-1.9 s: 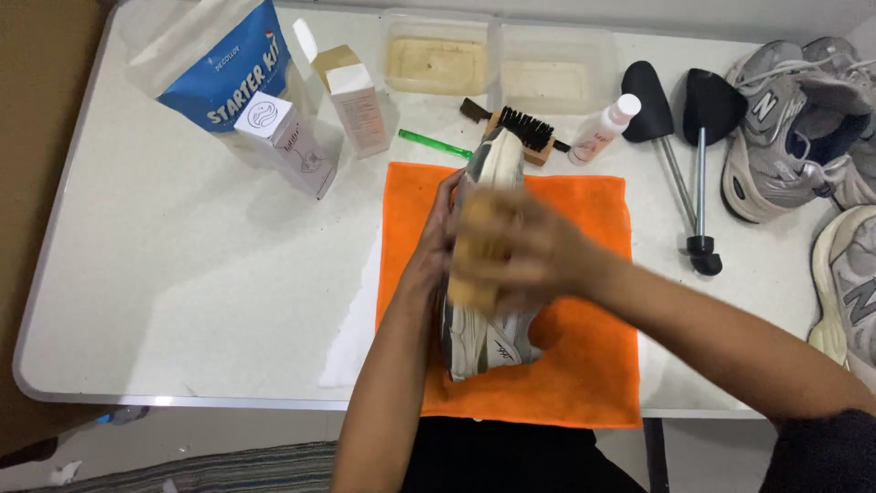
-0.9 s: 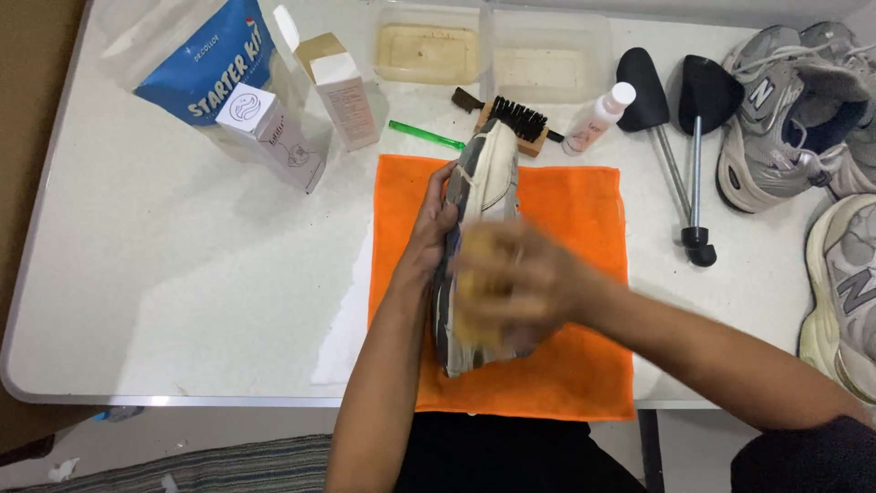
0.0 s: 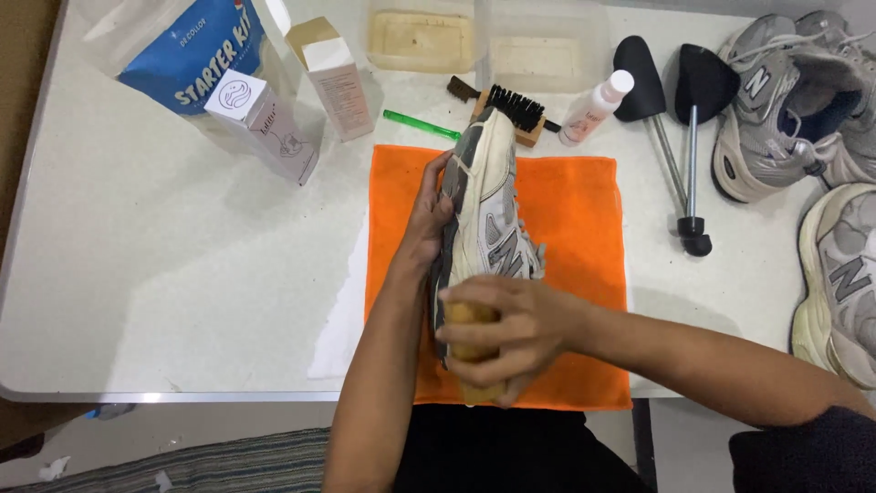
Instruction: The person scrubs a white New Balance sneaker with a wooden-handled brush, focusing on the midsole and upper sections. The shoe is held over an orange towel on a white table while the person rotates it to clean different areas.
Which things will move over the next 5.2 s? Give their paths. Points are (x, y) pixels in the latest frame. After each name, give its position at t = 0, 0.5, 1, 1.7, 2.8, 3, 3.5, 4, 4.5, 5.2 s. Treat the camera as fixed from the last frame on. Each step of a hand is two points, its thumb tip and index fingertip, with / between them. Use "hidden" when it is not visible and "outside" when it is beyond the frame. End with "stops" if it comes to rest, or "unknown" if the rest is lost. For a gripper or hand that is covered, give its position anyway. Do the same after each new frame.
wooden brush with blue bristles: (474, 349) (473, 310) (480, 223) (473, 312) (476, 235) (481, 225) (480, 230) (462, 283) (484, 203) (474, 269)
right hand: (484, 400)/(449, 372) (481, 354)/(447, 335) (456, 270)/(445, 238) (475, 358)/(446, 332) (473, 269)/(472, 261) (479, 259)/(478, 254) (458, 278)/(465, 253) (463, 353)/(430, 298) (459, 246)/(441, 220) (467, 340)/(442, 306)

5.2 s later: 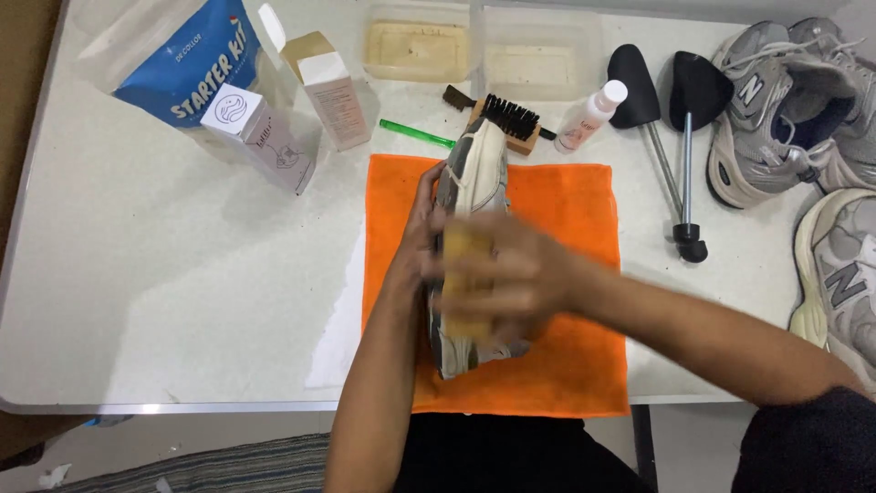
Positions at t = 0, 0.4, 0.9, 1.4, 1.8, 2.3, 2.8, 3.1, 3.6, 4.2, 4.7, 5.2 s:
white and grey New Balance sneaker: (475, 251) (480, 254) (481, 251) (482, 253) (480, 255) (478, 253) (477, 254) (477, 255) (469, 266) (499, 261) (522, 237) (527, 248)
wooden brush with blue bristles: (468, 278) (486, 137) (489, 132) (498, 117) (499, 96) (509, 71) (498, 93) (510, 68) (510, 78) (616, 104) (659, 70) (640, 81)
left hand: (431, 215)/(445, 164) (434, 207)/(448, 158) (436, 209)/(453, 157) (433, 210)/(453, 159) (430, 214)/(452, 163) (426, 213)/(453, 160) (423, 214)/(457, 159) (412, 216)/(453, 156) (394, 228)/(451, 157) (468, 309)/(494, 154) (499, 285)/(518, 123) (496, 304)/(520, 134)
right hand: (462, 349)/(437, 315) (460, 193)/(453, 155) (470, 188)/(456, 138) (477, 160)/(473, 110) (479, 126)/(470, 87) (489, 90)/(483, 54) (497, 99)/(472, 78) (518, 49)/(491, 51) (498, 79)/(490, 61) (650, 105)/(598, 68) (652, 105)/(619, 24) (616, 116)/(597, 59)

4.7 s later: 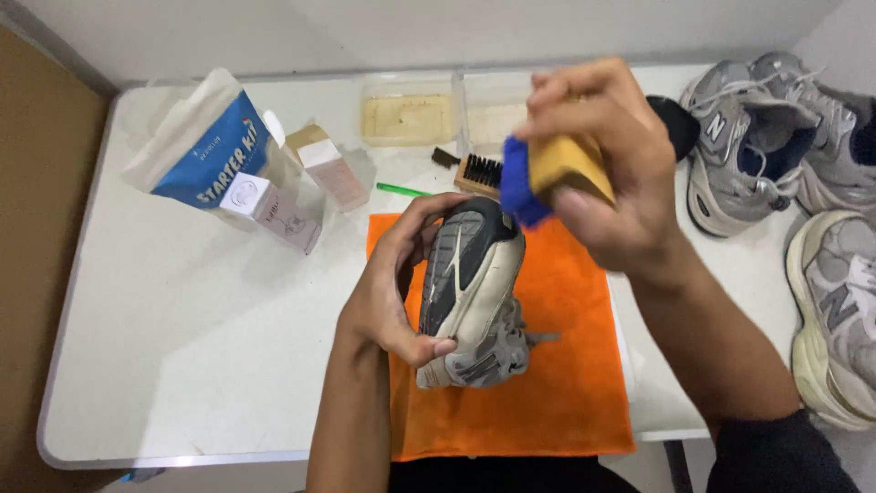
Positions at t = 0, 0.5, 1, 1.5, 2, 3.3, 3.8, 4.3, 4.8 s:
white and grey New Balance sneaker: (474, 297) (476, 307) (479, 313) (480, 323) (477, 314) (470, 283) stops
wooden brush with blue bristles: (558, 164) (548, 171) (548, 179) (523, 191) (522, 178) (452, 303) (506, 248) (468, 211) (461, 194)
left hand: (452, 341)/(467, 201) (447, 358)/(470, 209) (447, 340)/(463, 206) (459, 344)/(476, 224) (456, 308)/(464, 207) (414, 219)/(450, 193) (428, 228)/(459, 194) (434, 226)/(459, 196) (432, 220)/(460, 192)
right hand: (558, 190)/(523, 133) (535, 197)/(512, 157) (535, 237)/(516, 181) (500, 252)/(486, 185) (480, 242)/(488, 179) (446, 356)/(425, 329) (488, 293)/(486, 248) (446, 258)/(443, 217) (438, 237)/(435, 199)

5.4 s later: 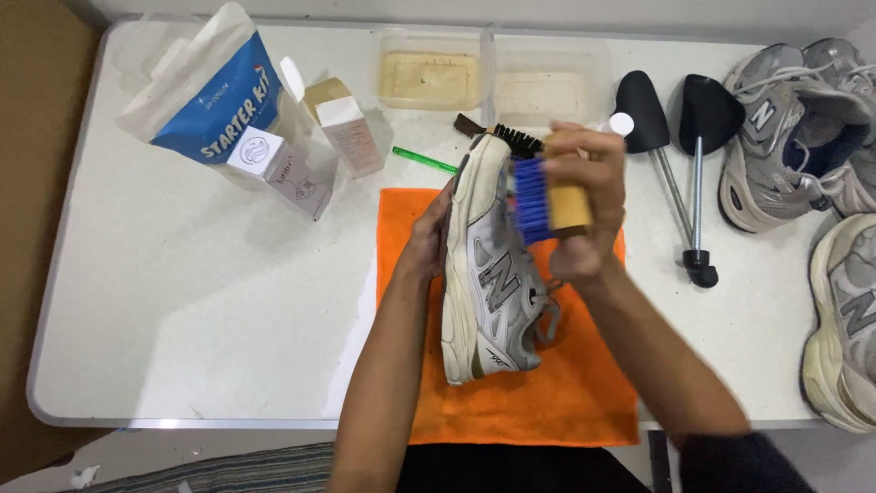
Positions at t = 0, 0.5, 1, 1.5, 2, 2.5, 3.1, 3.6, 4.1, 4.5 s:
wooden brush with blue bristles: (553, 196) (553, 233) (552, 208) (483, 209) (474, 240) (494, 271) (554, 265) (479, 300) (487, 240) (483, 255)
right hand: (567, 252)/(542, 171) (590, 239)/(565, 209) (539, 265)/(571, 188) (470, 256)/(453, 226) (452, 280)/(446, 256) (470, 330)/(460, 281) (520, 317)/(558, 246) (467, 347)/(457, 316) (464, 293)/(459, 254) (469, 319)/(449, 258)

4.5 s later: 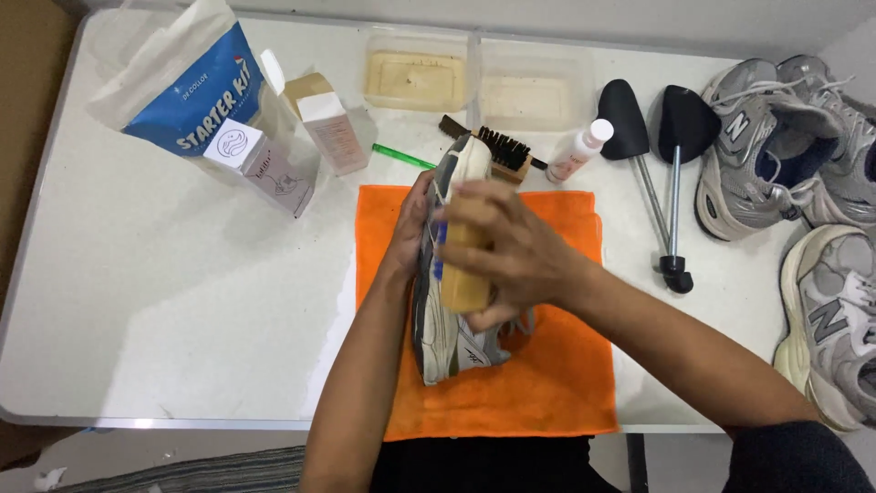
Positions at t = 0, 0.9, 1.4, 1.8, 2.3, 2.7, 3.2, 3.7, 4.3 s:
wooden brush with blue bristles: (464, 253) (487, 193) (478, 163) (468, 176) (443, 277) (432, 287) (446, 268) (448, 280) (446, 397)
left hand: (417, 198)/(459, 173) (462, 152)/(473, 170) (446, 152)/(453, 171) (446, 154)/(460, 165) (447, 150)/(460, 170) (444, 154)/(449, 178) (435, 163)/(453, 174) (450, 153)/(464, 164) (445, 151)/(464, 151)
right hand: (449, 317)/(429, 255) (468, 239)/(470, 170) (454, 197)/(460, 145) (448, 227)/(440, 164) (430, 329)/(414, 297) (425, 355)/(406, 310) (430, 323)/(412, 286) (444, 338)/(425, 298) (451, 444)/(431, 420)

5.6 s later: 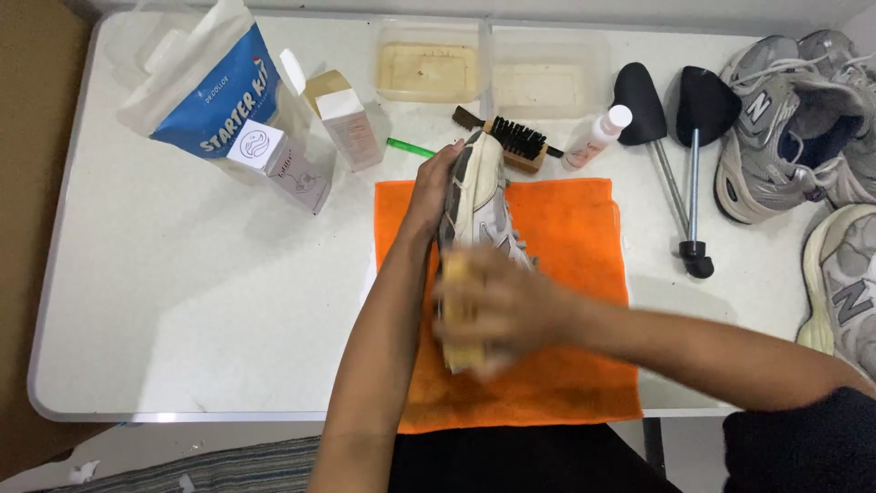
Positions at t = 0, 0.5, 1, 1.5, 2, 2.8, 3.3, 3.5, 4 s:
wooden brush with blue bristles: (461, 311) (456, 368) (465, 323) (478, 267) (485, 263) (477, 242) (510, 22) (453, 24) (437, 34)
left hand: (464, 143)/(470, 162) (464, 139)/(472, 158) (471, 139)/(475, 163) (467, 140)/(470, 167) (469, 141)/(472, 167) (468, 141)/(473, 170) (446, 145)/(450, 162) (450, 150)/(467, 163) (453, 150)/(472, 154)
right hand: (465, 377)/(433, 338) (459, 420)/(438, 387) (472, 372)/(449, 355) (478, 311)/(463, 279) (468, 315)/(455, 276) (459, 293)/(448, 255) (488, 51)/outside (424, 49)/outside (415, 64)/outside

